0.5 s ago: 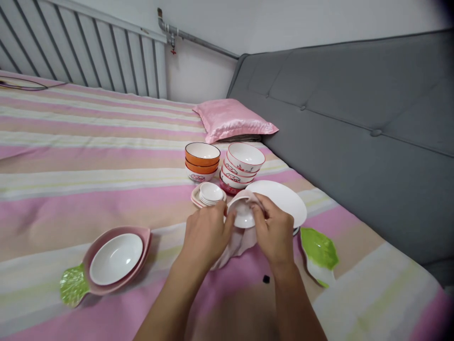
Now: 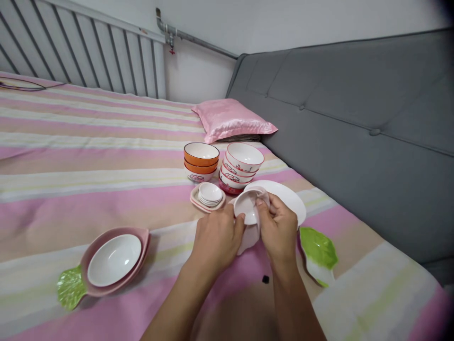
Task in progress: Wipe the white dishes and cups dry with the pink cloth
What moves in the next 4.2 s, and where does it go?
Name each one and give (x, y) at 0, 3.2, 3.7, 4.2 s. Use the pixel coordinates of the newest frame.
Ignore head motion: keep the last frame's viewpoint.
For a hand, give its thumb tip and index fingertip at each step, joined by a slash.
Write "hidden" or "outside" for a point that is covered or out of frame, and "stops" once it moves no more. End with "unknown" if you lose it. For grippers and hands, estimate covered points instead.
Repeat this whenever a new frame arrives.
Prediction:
small white bowl: (247, 208) (240, 201) (241, 201) (224, 204)
pale pink cloth: (250, 235) (227, 240) (234, 234) (236, 201)
right hand: (259, 199)/(254, 192) (252, 199)/(245, 201) (252, 199)/(245, 200) (241, 206)/(237, 186)

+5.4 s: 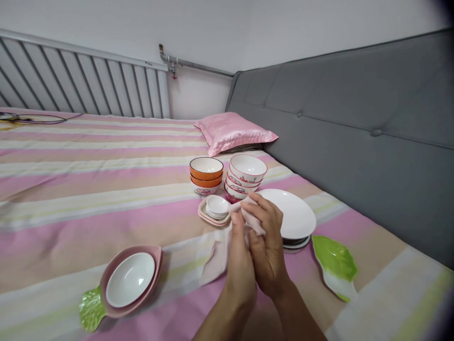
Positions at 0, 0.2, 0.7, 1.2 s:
small white bowl: (251, 237) (255, 242) (263, 244) (256, 237)
pale pink cloth: (220, 256) (222, 259) (224, 261) (269, 216)
left hand: (235, 210)/(253, 203) (243, 213)/(264, 213) (252, 213)/(276, 217) (236, 206)/(256, 205)
right hand: (253, 228)/(244, 207) (262, 227)/(245, 214) (277, 222)/(253, 215) (276, 217)/(255, 201)

